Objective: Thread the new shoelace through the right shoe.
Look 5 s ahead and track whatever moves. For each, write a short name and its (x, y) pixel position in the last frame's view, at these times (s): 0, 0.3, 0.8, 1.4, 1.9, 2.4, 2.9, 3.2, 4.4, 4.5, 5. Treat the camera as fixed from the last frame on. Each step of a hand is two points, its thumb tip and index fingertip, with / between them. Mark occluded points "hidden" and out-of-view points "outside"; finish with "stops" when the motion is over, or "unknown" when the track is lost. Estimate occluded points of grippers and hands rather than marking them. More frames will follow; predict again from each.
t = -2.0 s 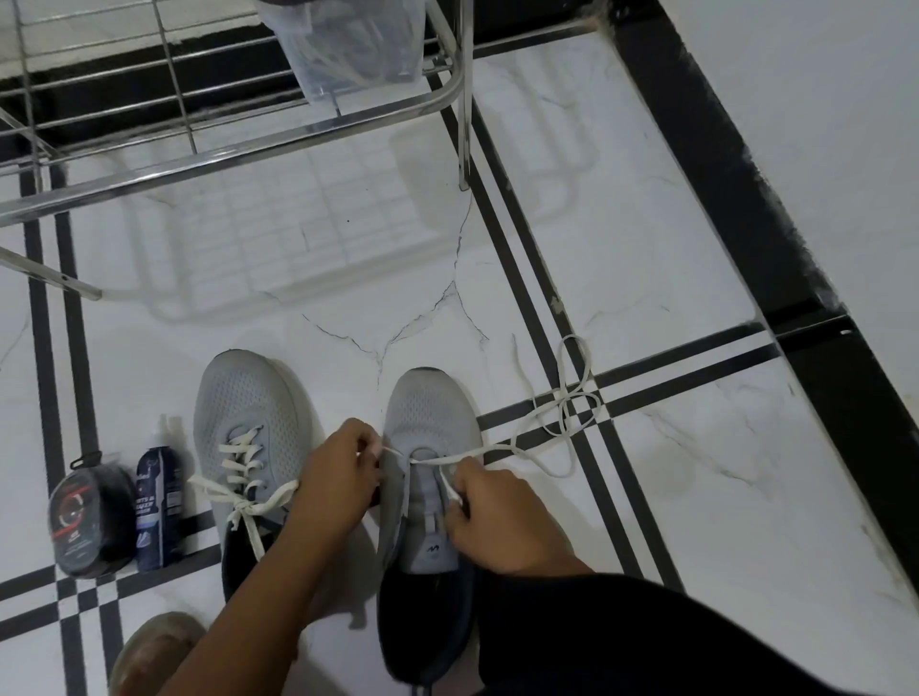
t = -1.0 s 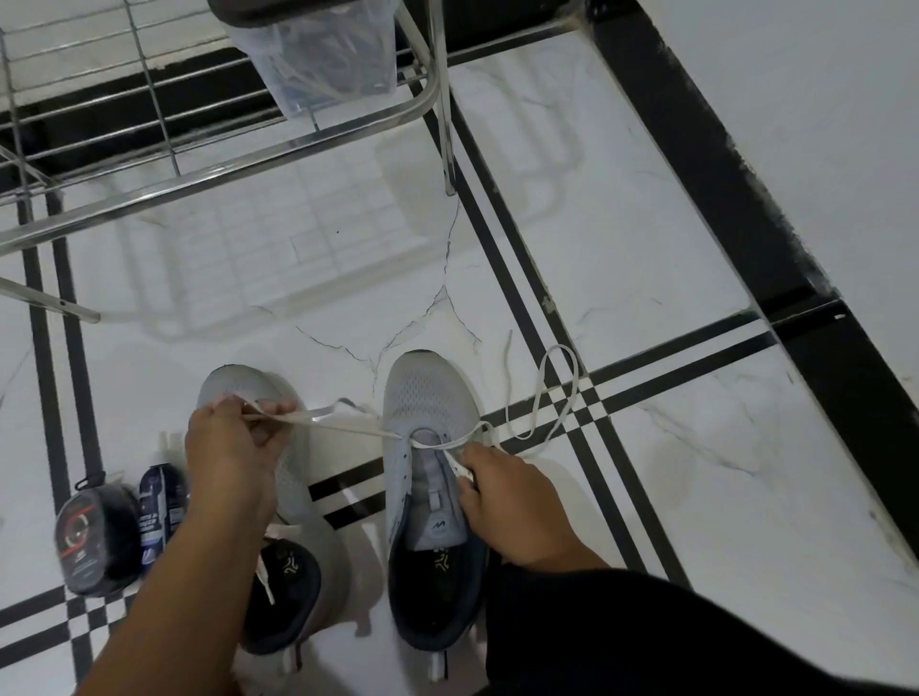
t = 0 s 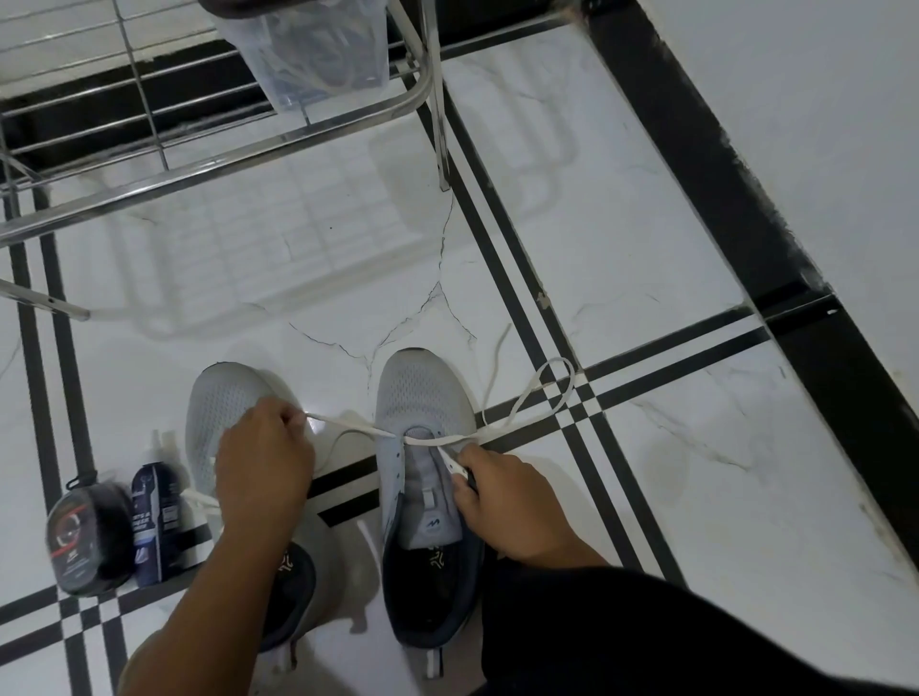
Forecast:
loose white shoelace: (431, 441) (430, 439) (422, 437) (419, 427) (424, 439) (421, 441) (422, 442) (440, 429) (415, 392) (394, 389) (360, 400)
left hand: (289, 419)/(297, 428) (326, 431)/(331, 407) (371, 455)/(381, 438) (378, 430)/(381, 435) (371, 424)/(375, 434) (357, 428)/(366, 439) (360, 427)/(363, 415) (430, 423)/(445, 423) (359, 377)/(365, 411) (312, 370)/(321, 401) (421, 412)/(444, 397)
right hand: (452, 467)/(456, 461) (452, 465)/(458, 468) (445, 438)/(441, 431) (435, 404)/(440, 416) (422, 467)/(455, 463) (440, 470)/(450, 467) (451, 447)/(454, 430) (464, 432)/(462, 424) (577, 381)/(561, 370) (591, 369)/(578, 358) (449, 419)/(443, 421)

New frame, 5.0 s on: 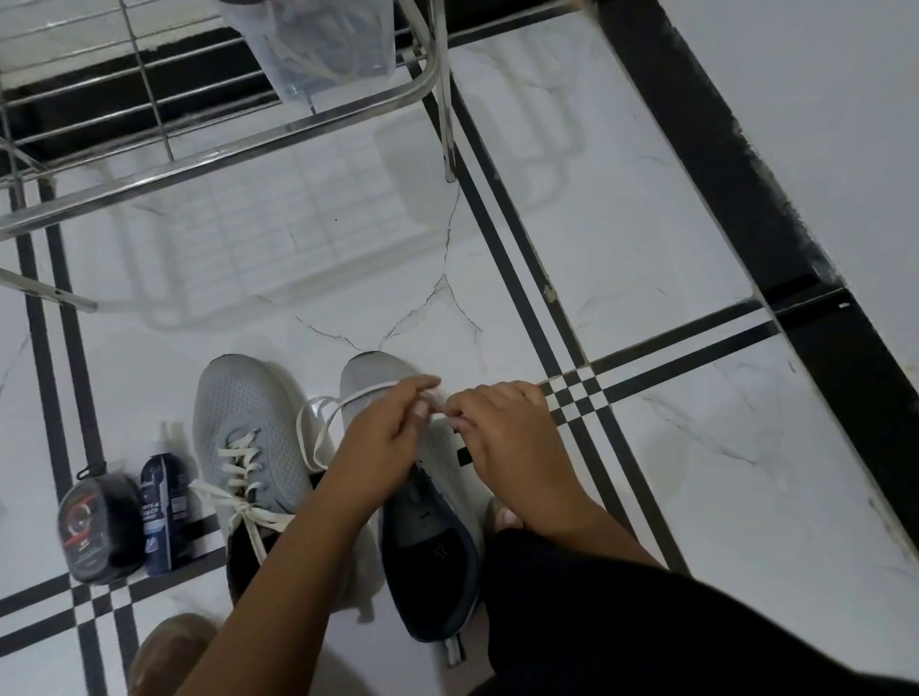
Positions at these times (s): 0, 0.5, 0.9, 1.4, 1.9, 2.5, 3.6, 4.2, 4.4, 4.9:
unlaced gray sneaker: (419, 499) (419, 499) (419, 499) (425, 499) (430, 501) (434, 507) (436, 515) (436, 523) stops
loose white shoelace: (366, 393) (392, 416) (389, 416) (346, 410) (343, 408) (343, 408) (346, 409) (346, 422) (351, 414) (361, 414)
left hand: (427, 405)/(450, 391) (360, 402)/(364, 411) (386, 389)/(389, 409) (401, 435)/(407, 440) (409, 432)/(416, 435) (403, 449)/(402, 446) (408, 457)/(412, 452) (407, 472)/(406, 466) (404, 473)/(406, 466) (410, 472)/(410, 455)
right hand: (455, 412)/(449, 414) (482, 396)/(453, 384) (436, 395)/(436, 386) (439, 459)/(431, 450) (438, 456)/(432, 454) (438, 460)/(433, 460) (440, 469)/(448, 483) (437, 480)/(423, 486) (434, 480)/(435, 493) (436, 446)/(427, 446)

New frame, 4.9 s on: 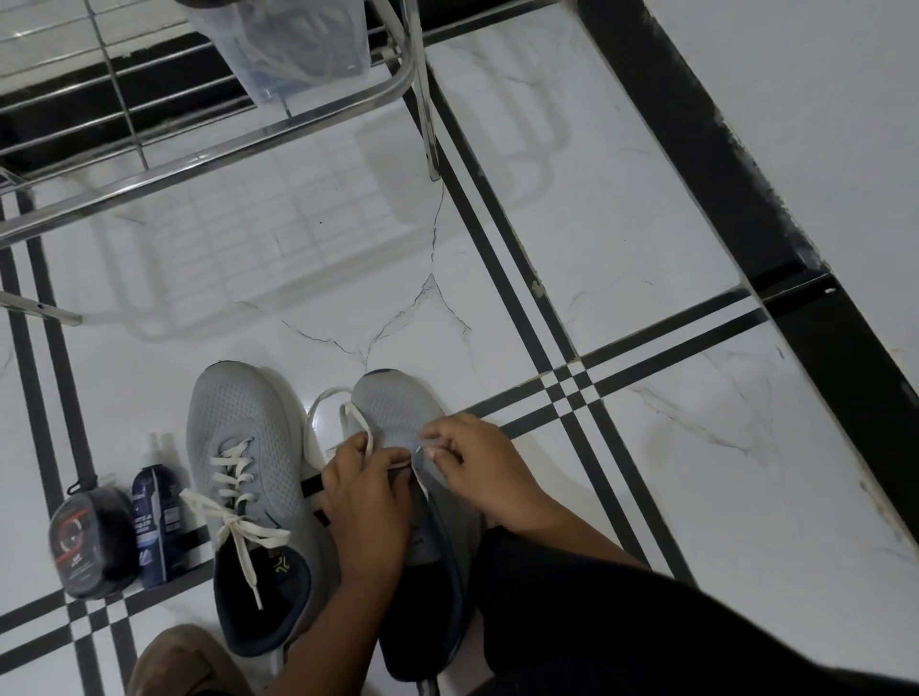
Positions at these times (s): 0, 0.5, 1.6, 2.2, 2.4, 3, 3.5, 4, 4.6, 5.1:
unlaced gray sneaker: (431, 525) (419, 527) (422, 535) (427, 529) (429, 526) (370, 597) stops
loose white shoelace: (352, 418) (393, 454) (421, 464) (424, 461) (424, 458) (422, 462) (376, 644) hidden hidden hidden
left hand: (403, 474)/(403, 457) (398, 476)/(331, 442) (396, 489)/(349, 448) (383, 462)/(378, 477) (385, 453)/(381, 466) (371, 448)/(369, 470) (188, 355)/(128, 439) unknown
right hand: (428, 446)/(419, 448) (522, 392)/(511, 389) (615, 379)/(618, 381) (454, 452)/(457, 452) (460, 451)/(462, 451) (471, 421)/(451, 428) (355, 118)/(340, 124) unknown

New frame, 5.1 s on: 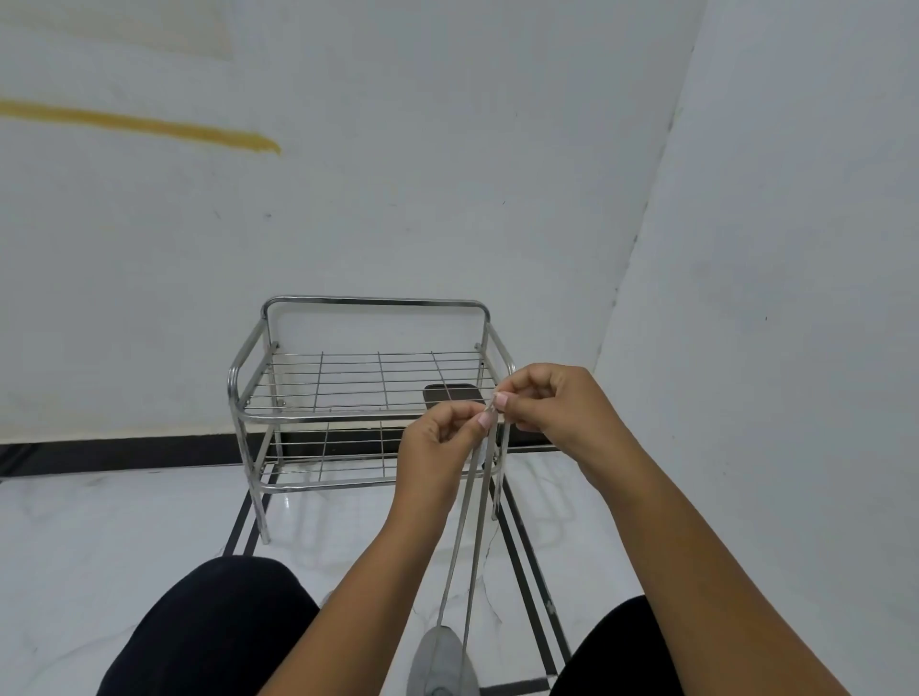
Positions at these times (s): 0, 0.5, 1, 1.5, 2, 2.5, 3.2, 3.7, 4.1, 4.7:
unlaced gray sneaker: (442, 669) (442, 669) (442, 669) outside outside outside outside (413, 607) stops
loose white shoelace: (468, 524) (466, 528) (469, 535) (446, 618) (421, 616) (416, 617) (414, 615) (444, 567) (449, 522) (449, 499)
left hand: (489, 413)/(489, 408) (488, 415)/(489, 412) (474, 422)/(478, 431) (411, 593)/(419, 603) (399, 690)/(401, 692) outside (401, 681)/(405, 688) (440, 497)/(446, 505) (461, 398)/(463, 409) (462, 400)/(463, 398)
right hand: (494, 397)/(494, 397) (488, 396)/(491, 394) (499, 397)/(495, 395) (475, 688)/outside outside (467, 695)/outside outside (451, 489)/(447, 493) (461, 404)/(461, 400) (464, 393)/(466, 392)

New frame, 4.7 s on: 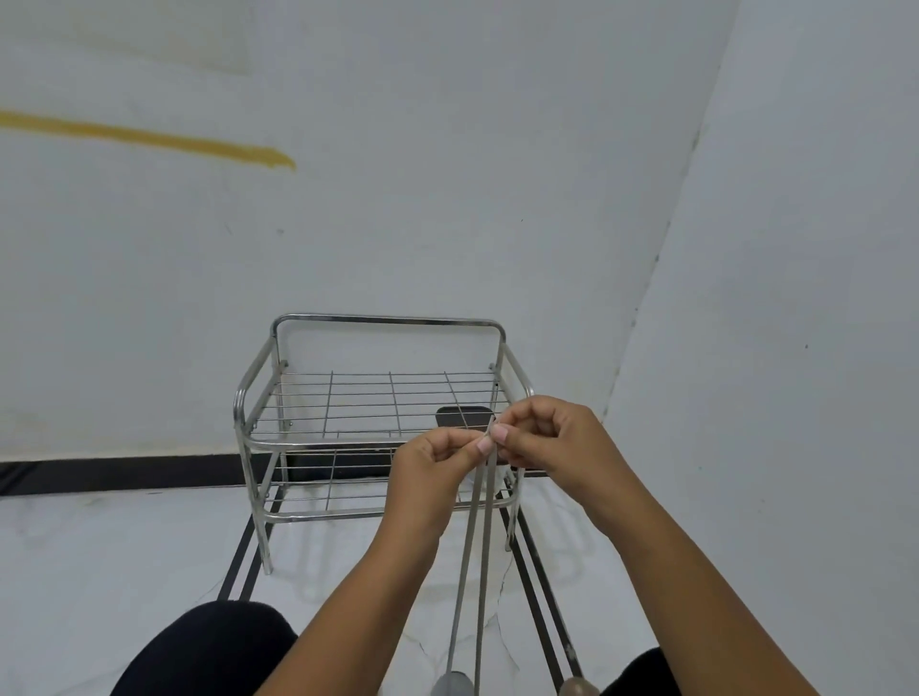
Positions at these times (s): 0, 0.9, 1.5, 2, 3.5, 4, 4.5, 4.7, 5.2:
unlaced gray sneaker: (452, 685) (452, 685) (452, 685) (452, 685) outside outside outside outside outside
loose white shoelace: (477, 552) (476, 556) (478, 560) (476, 565) outside outside outside outside outside
left hand: (490, 438)/(491, 435) (490, 438)/(496, 441) (494, 440)/(498, 443) (493, 441)/(493, 440) outside/(381, 692) outside outside outside (365, 618)/(369, 609)
right hand: (493, 432)/(495, 430) (494, 424)/(492, 426) (496, 423)/(494, 423) (493, 424)/(491, 423) outside outside outside outside outside

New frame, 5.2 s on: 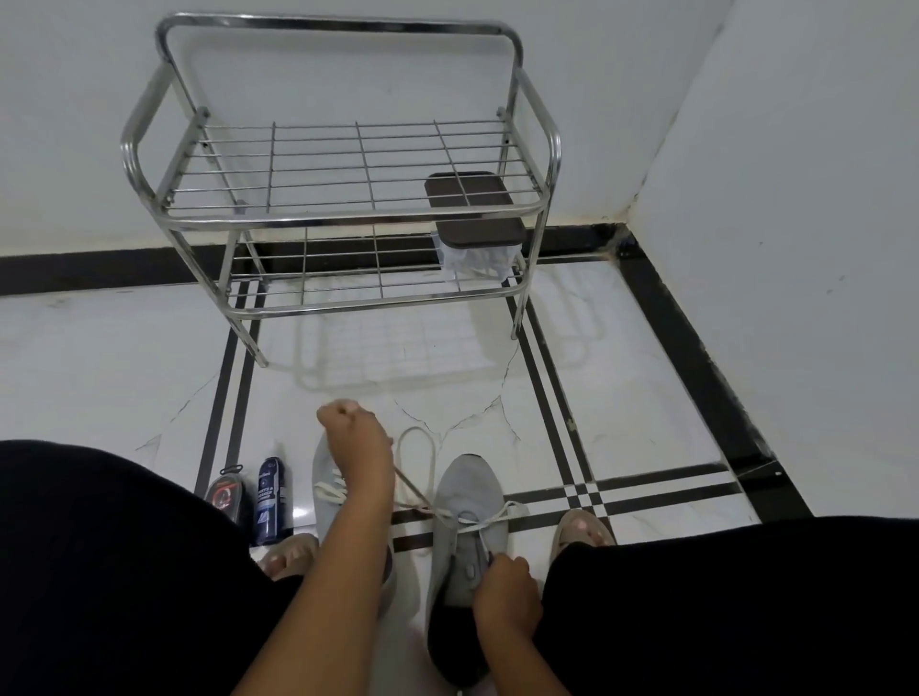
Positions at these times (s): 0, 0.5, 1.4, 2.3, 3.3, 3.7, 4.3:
loose white shoelace: (438, 512) (450, 547) (429, 526) (448, 533) (443, 515) (426, 472) (470, 514)
left hand: (354, 415)/(358, 407) (433, 540)/(428, 534) (432, 547)/(427, 559) (436, 534)/(419, 527) (449, 425)/(449, 423) (361, 449)/(354, 460) (461, 500)/(472, 507)
right hand: (497, 566)/(495, 561) (503, 569)/(492, 570) (500, 566)/(501, 570) (499, 569)/(498, 564) (457, 457)/(450, 470) (537, 484)/(537, 503) (489, 502)/(485, 496)

